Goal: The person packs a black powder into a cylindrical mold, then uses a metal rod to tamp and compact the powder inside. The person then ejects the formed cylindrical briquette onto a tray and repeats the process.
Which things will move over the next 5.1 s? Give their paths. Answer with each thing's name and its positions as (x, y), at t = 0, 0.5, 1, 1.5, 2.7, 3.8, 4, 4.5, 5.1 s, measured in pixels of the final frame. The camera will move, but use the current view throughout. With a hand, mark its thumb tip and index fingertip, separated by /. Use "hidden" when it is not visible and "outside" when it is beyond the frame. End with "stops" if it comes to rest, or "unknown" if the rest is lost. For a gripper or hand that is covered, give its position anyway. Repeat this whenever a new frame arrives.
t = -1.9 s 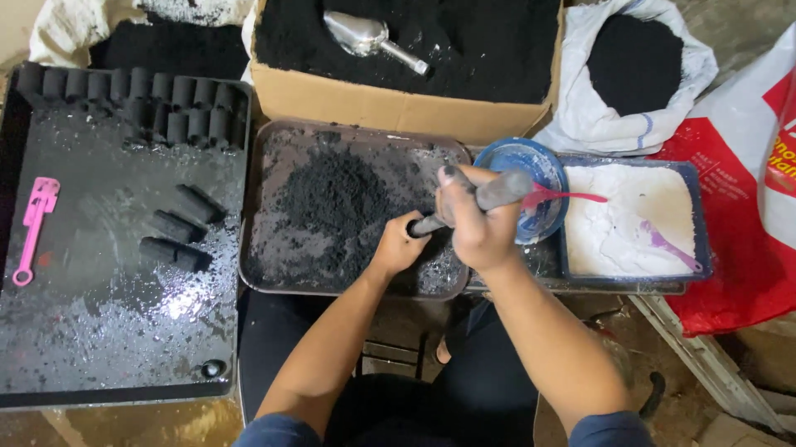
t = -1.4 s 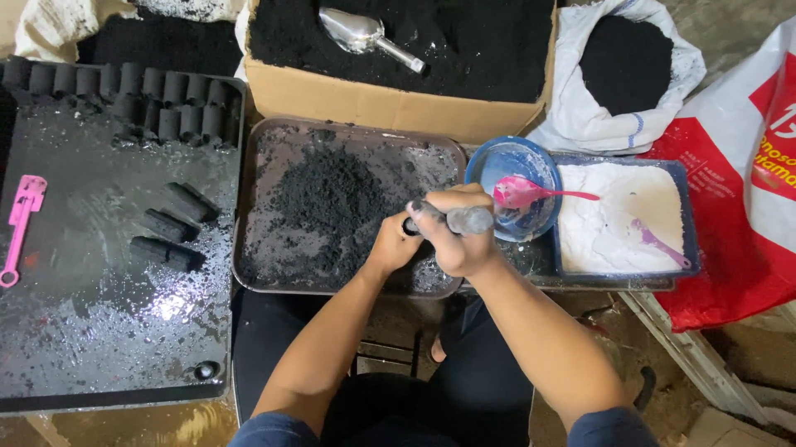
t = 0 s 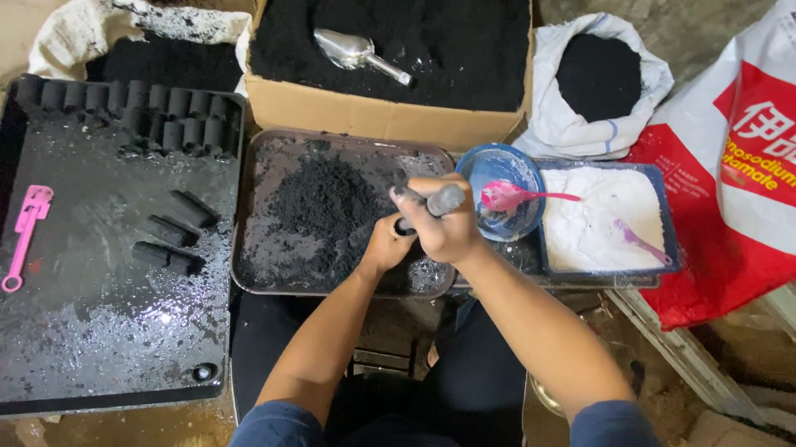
long gray tamping rod: (420, 216) (425, 206) (429, 197) (428, 193) (438, 199) (437, 201) (433, 202) (440, 203) (461, 210)
right hand: (398, 191)/(426, 229) (398, 175)/(430, 214) (409, 154)/(435, 204) (411, 148)/(423, 197) (422, 161)/(435, 206) (426, 156)/(430, 198) (420, 162)/(430, 207) (429, 166)/(441, 210) (465, 172)/(465, 219)

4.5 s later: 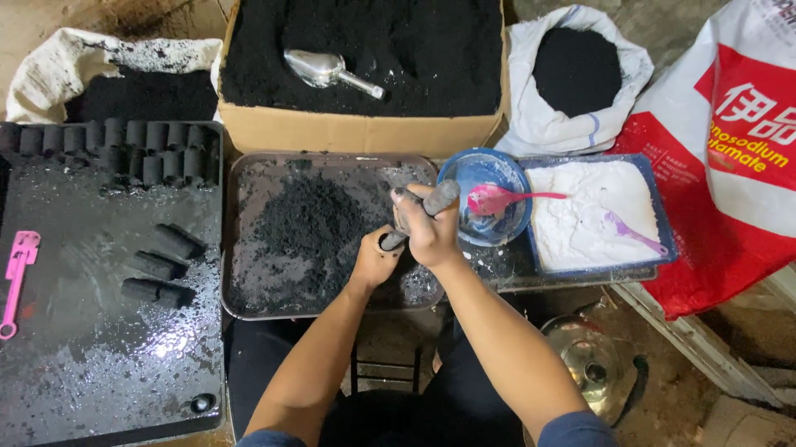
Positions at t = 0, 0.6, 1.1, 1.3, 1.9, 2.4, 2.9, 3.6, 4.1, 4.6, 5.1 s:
long gray tamping rod: (412, 223) (431, 230) (427, 230) (416, 227) (411, 228) (400, 234) (421, 231) (406, 235) (399, 227) (395, 229) (391, 250)
right hand: (397, 187)/(414, 230) (431, 192)/(436, 238) (420, 196)/(427, 236) (409, 196)/(419, 231) (398, 201)/(411, 238) (380, 205)/(397, 244) (420, 186)/(427, 231) (391, 198)/(401, 241) (384, 189)/(395, 236) (376, 187)/(392, 234) (370, 227)/(398, 265)

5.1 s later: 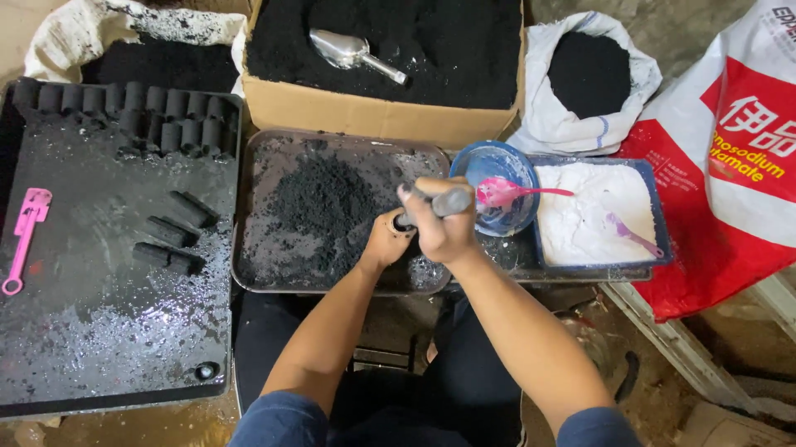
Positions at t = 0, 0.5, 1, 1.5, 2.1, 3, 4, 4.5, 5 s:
long gray tamping rod: (422, 215) (414, 211) (419, 208) (428, 203) (416, 196) (419, 192) (426, 197) (446, 195) (440, 192)
right hand: (404, 190)/(427, 230) (398, 184)/(426, 220) (403, 180)/(418, 221) (407, 171)/(434, 208) (388, 164)/(421, 207) (400, 158)/(423, 195) (403, 165)/(429, 204) (437, 151)/(448, 196) (434, 147)/(438, 186)

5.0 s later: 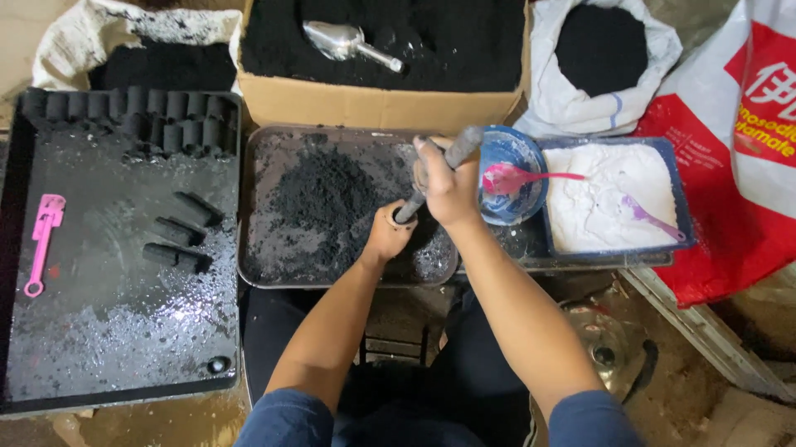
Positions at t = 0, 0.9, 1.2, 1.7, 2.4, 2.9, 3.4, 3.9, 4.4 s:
long gray tamping rod: (429, 185) (433, 191) (427, 195) (414, 195) (422, 201) (415, 200) (407, 204) (396, 222) (412, 207)
right hand: (421, 139)/(427, 179) (426, 151)/(434, 195) (417, 158)/(425, 200) (391, 168)/(404, 206) (402, 173)/(428, 215) (391, 183)/(414, 209) (384, 185)/(409, 216) (367, 213)/(402, 235) (388, 190)/(418, 219)

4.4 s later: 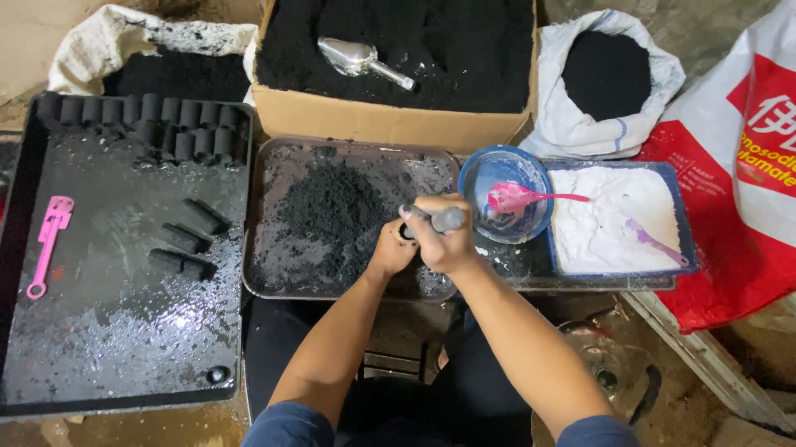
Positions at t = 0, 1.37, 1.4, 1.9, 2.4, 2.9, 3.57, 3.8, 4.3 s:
long gray tamping rod: (427, 227) (420, 218) (420, 215) (443, 207) (438, 210) (486, 207) (476, 237) (482, 258) (453, 292)
left hand: (417, 236)/(419, 238) (416, 238)/(419, 238) (417, 238)/(419, 237) (417, 233)/(416, 235) (419, 236)/(417, 235) (421, 233)/(419, 236) (417, 247)/(404, 223) (412, 249)/(406, 225) (398, 253)/(402, 232)
right hand: (404, 210)/(432, 240) (398, 198)/(419, 230) (399, 197)/(418, 229) (426, 185)/(440, 211) (421, 185)/(440, 224) (489, 180)/(504, 219) (484, 215)/(469, 250) (494, 253)/(484, 260) (456, 338)/(450, 320)

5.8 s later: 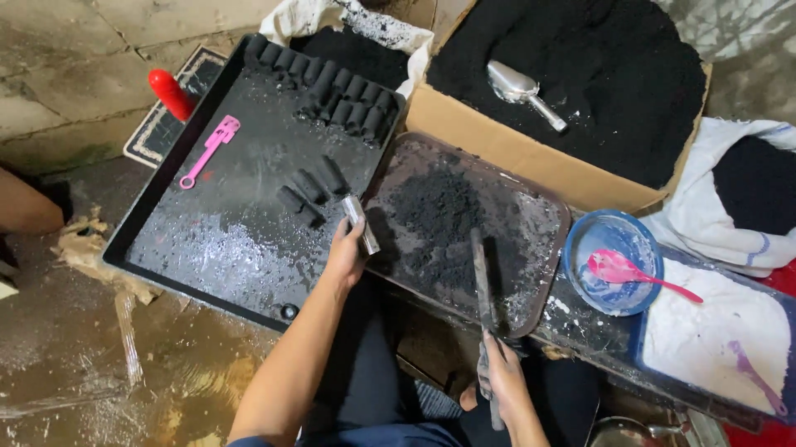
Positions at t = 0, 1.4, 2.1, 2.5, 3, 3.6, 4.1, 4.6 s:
long gray tamping rod: (486, 323) (384, 309) (354, 293) (354, 291) (360, 291) stops
metal tube mold: (361, 225) (287, 248) (289, 241) (290, 241) (297, 240) stops
left hand: (362, 217)/(362, 211) (284, 241)/(292, 238) (290, 238)/(298, 234) (290, 233)/(300, 233) (298, 233)/(307, 237) stops
right hand: (485, 332)/(471, 340) (404, 340)/(419, 327) (391, 328)/(401, 340) (393, 327)/(407, 338) (395, 326)/(406, 339) stops

